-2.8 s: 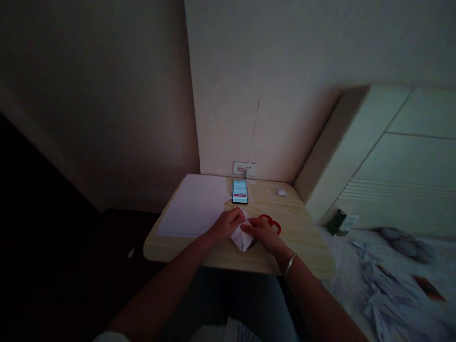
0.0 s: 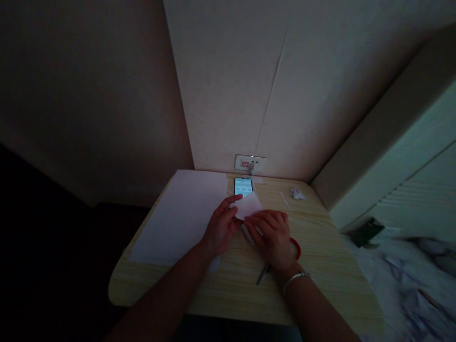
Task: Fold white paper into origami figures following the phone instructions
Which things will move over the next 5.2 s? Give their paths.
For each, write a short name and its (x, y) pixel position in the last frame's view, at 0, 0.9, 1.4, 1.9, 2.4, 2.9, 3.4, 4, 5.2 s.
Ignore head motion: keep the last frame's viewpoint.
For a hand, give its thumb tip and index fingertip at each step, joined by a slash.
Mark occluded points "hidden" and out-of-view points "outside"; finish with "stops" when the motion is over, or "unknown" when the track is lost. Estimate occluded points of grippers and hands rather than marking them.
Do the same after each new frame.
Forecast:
folded white origami paper: (247, 207) (252, 205) (254, 207) (256, 205) (256, 205) (256, 206) (255, 202) (254, 204) (250, 214)
left hand: (239, 208)/(240, 196) (243, 211)/(241, 207) (249, 218)/(243, 214) (245, 211)/(243, 210) (243, 211)/(244, 209) (247, 212)/(242, 210) (243, 210)/(237, 208) stops
right hand: (248, 224)/(246, 221) (252, 222)/(249, 216) (253, 220)/(254, 221) (259, 214)/(261, 217) (261, 211)/(262, 216) (260, 210)/(263, 218) (250, 214)/(250, 216) (256, 212)/(254, 214) (258, 213)/(261, 201)

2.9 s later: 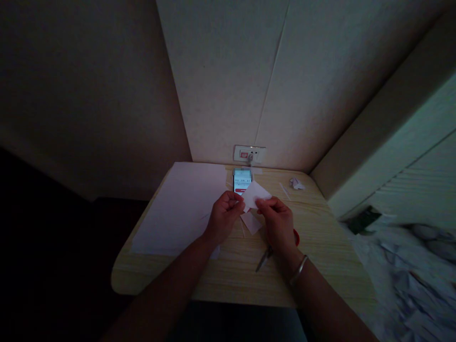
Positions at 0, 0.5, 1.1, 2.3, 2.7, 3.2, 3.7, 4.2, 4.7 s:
folded white origami paper: (255, 197) (254, 192) (253, 195) (249, 205) (252, 208) (244, 212) (237, 213) (253, 204) (251, 203)
left hand: (246, 203)/(241, 201) (242, 201)/(236, 199) (243, 201)/(236, 199) (240, 200)/(235, 196) (244, 200)/(240, 199) (238, 195)/(237, 198) (234, 193)/(235, 198) (255, 217)/(246, 193) (244, 211)/(252, 200)
right hand: (259, 201)/(262, 208) (249, 204)/(249, 206) (255, 202)/(253, 204) (257, 204)/(260, 191) (253, 205)/(252, 203) (251, 209)/(249, 205) (248, 218)/(237, 213) (260, 201)/(261, 202) (259, 206)/(263, 191)

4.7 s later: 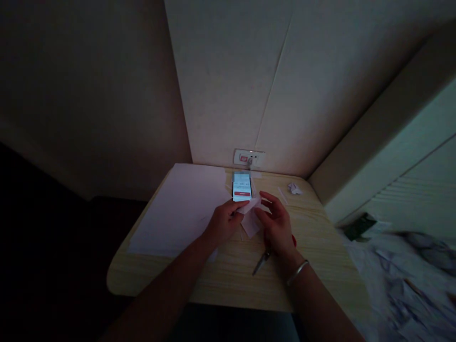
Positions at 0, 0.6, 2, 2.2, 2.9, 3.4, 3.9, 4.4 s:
folded white origami paper: (250, 206) (249, 219) (249, 227) (248, 228) (247, 231) (248, 224) stops
left hand: (243, 214)/(251, 203) (245, 210)/(247, 209) (252, 215)/(249, 212) (252, 215)/(250, 215) (251, 215)/(246, 217) (245, 208)/(244, 213) stops
right hand: (257, 209)/(262, 194) (258, 208)/(257, 203) (250, 210)/(250, 206) (250, 211)/(250, 211) (249, 212)/(250, 216) (248, 214)/(250, 205) (247, 214)/(247, 213) (247, 215)/(246, 218)

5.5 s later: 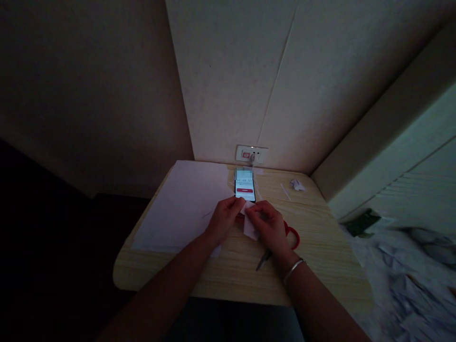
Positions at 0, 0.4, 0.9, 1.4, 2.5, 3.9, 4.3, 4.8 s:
folded white origami paper: (249, 218) (248, 215) (246, 204) (238, 193) (255, 196) (250, 194) (253, 192) (247, 208)
left hand: (246, 200)/(248, 207) (245, 200)/(243, 203) (236, 194)/(236, 195) (223, 189)/(221, 189) (243, 197)/(240, 197) (235, 194)/(231, 199) (241, 196)/(235, 193) (239, 195)/(236, 195)
right hand: (249, 211)/(249, 214) (248, 210)/(249, 210) (247, 210)/(247, 212) (248, 210)/(250, 214) (250, 206)/(250, 207) (249, 207)/(249, 210) (252, 205)/(252, 208) (257, 204)/(260, 195)

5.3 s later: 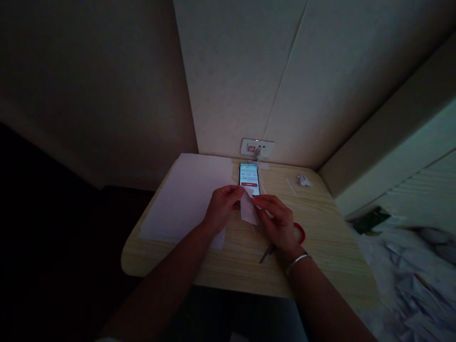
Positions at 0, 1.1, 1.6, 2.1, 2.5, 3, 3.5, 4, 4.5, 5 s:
folded white origami paper: (249, 207) (246, 210) (249, 212) (248, 214) (250, 214) (249, 215) (251, 214) (250, 215) (251, 219) (253, 219)
left hand: (245, 188)/(247, 191) (249, 192)/(250, 194) (250, 193)/(248, 193) (253, 195)/(250, 194) (253, 195)/(250, 194) (253, 196)/(251, 195) (256, 202)/(252, 194) (256, 204)/(254, 196) (260, 211)/(253, 200) (263, 210)/(255, 200)
right hand: (260, 209)/(251, 201) (257, 207)/(253, 202) (257, 208)/(253, 197) (257, 209)/(251, 197) (258, 206)/(252, 197) (257, 208)/(250, 198) (258, 206)/(253, 197) (259, 203)/(256, 198) (259, 204)/(261, 207) (260, 201)/(261, 206)

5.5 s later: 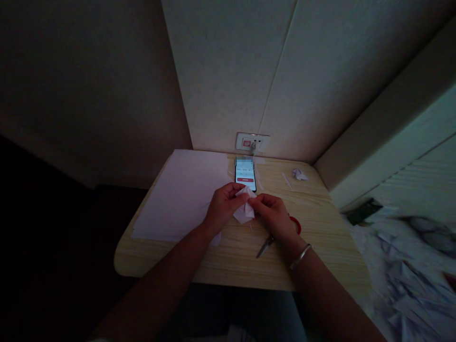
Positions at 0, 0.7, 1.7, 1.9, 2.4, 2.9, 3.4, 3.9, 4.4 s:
folded white origami paper: (245, 205) (243, 209) (243, 203) (243, 203) (247, 200) (247, 182) (250, 195) (252, 197) (250, 200)
left hand: (250, 196)/(248, 191) (247, 191)/(245, 195) (249, 192)/(245, 194) (247, 191)/(244, 193) (246, 191)/(242, 191) (242, 187)/(232, 186) (252, 197)/(252, 200) (254, 198)/(254, 202) (255, 201)/(254, 202)
right hand: (250, 200)/(252, 208) (247, 201)/(250, 208) (248, 201)/(251, 207) (250, 200)/(250, 207) (256, 196)/(255, 193) (257, 192)/(260, 186) (256, 195)/(257, 197) (257, 195)/(257, 201) (256, 198)/(258, 202)

